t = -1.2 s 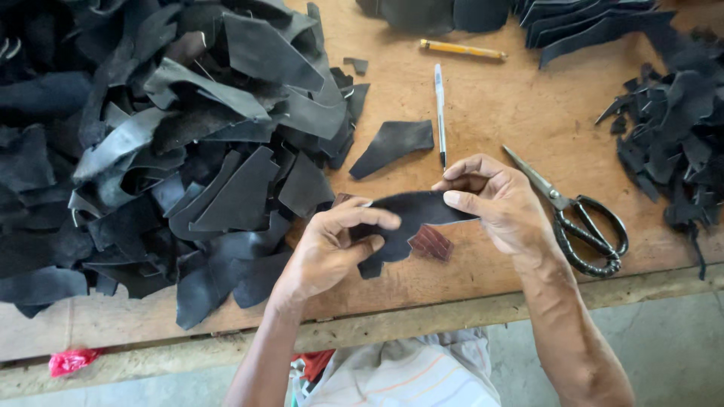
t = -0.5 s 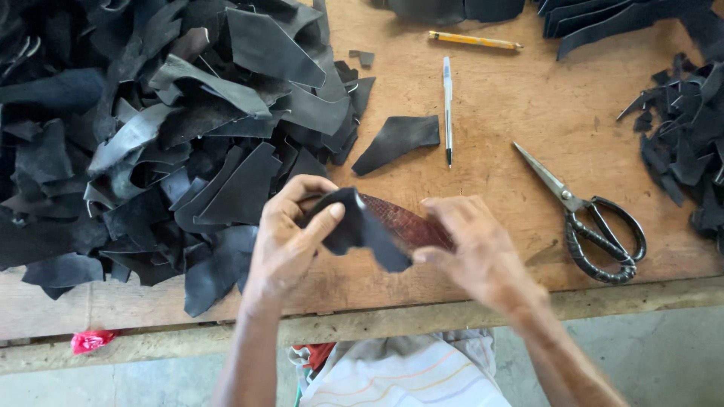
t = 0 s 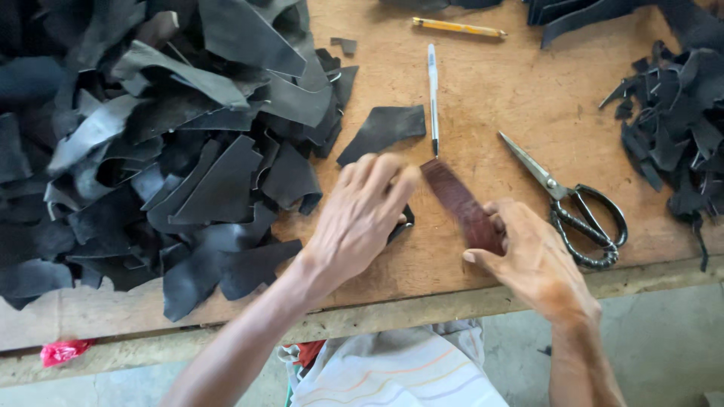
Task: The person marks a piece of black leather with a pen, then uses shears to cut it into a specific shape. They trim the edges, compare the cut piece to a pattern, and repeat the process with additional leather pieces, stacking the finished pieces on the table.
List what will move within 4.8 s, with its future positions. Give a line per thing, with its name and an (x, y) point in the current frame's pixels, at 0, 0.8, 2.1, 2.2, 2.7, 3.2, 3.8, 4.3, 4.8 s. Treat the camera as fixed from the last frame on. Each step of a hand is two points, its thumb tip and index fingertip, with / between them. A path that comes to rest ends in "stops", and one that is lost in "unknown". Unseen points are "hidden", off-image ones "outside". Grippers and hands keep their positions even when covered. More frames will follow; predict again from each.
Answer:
notched black leather piece: (402, 223) (378, 232) (404, 208) (406, 207) (415, 224) (407, 233) (416, 244) (414, 250) (416, 230)
reddish-brown textured pattern strip: (464, 207) (450, 172) stops
left hand: (393, 209)/(406, 186) (385, 262)/(375, 222) (404, 225)/(393, 188) (406, 223)/(395, 191) (411, 222)/(405, 212) (406, 218)/(397, 220) (406, 226)/(402, 228) (412, 228)/(400, 235) (410, 250)/(404, 210)
right hand: (465, 257)/(486, 207) (403, 250)/(402, 218) (417, 225)/(420, 194) (418, 223)/(420, 195) (424, 213)/(425, 205) (415, 207)/(418, 208) (419, 210)/(421, 220) (407, 205)/(426, 223) (445, 225)/(441, 196)

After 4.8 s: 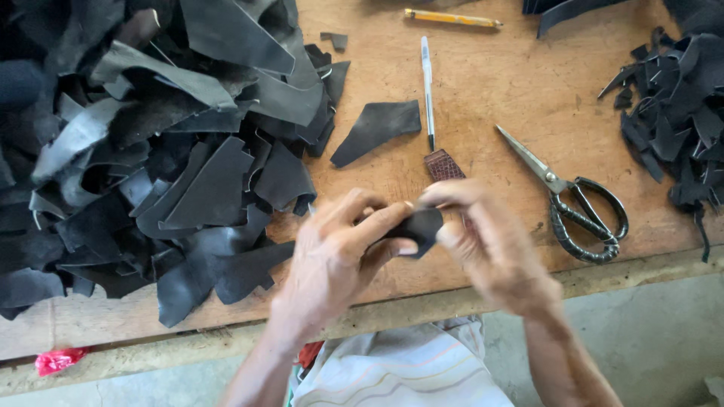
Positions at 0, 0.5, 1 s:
notched black leather piece: (412, 230) (382, 217) (381, 217)
left hand: (406, 250)/(400, 210) (359, 237)/(350, 213) (381, 254)/(376, 210)
right hand: (442, 224)/(437, 194) (435, 239)/(445, 215) (407, 243)/(429, 202)

